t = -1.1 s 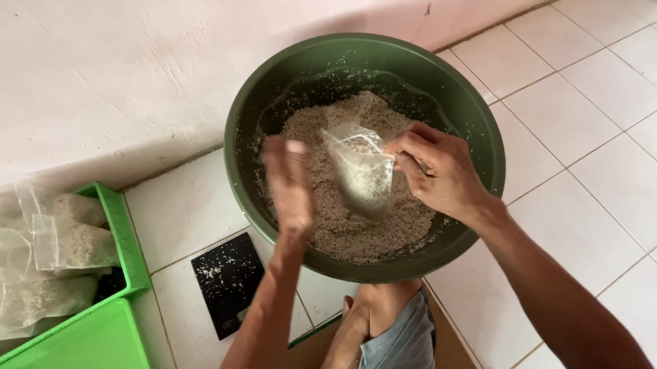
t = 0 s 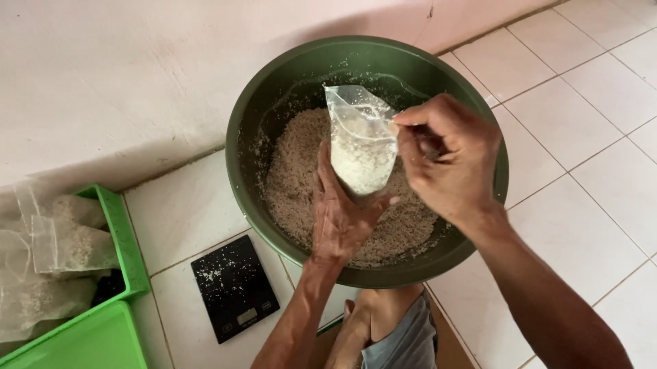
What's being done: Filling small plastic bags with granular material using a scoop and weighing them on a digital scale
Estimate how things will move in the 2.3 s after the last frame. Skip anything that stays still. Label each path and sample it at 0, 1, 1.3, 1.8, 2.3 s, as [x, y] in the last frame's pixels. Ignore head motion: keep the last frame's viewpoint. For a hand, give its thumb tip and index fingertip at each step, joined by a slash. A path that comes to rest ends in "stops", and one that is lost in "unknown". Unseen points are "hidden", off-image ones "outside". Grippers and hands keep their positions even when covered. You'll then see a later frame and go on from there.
small clear plastic bag of granules: [361, 146] [357, 108] [344, 117] [358, 125] [359, 143]
left hand: [384, 182]/[326, 137] [284, 173]/[325, 162] [285, 167]/[333, 151] [310, 166]/[332, 161] [369, 189]/[341, 152]
right hand: [403, 125]/[395, 122] [418, 75]/[424, 76] [394, 85]/[391, 82] [412, 95]/[408, 90] [412, 109]/[414, 101]

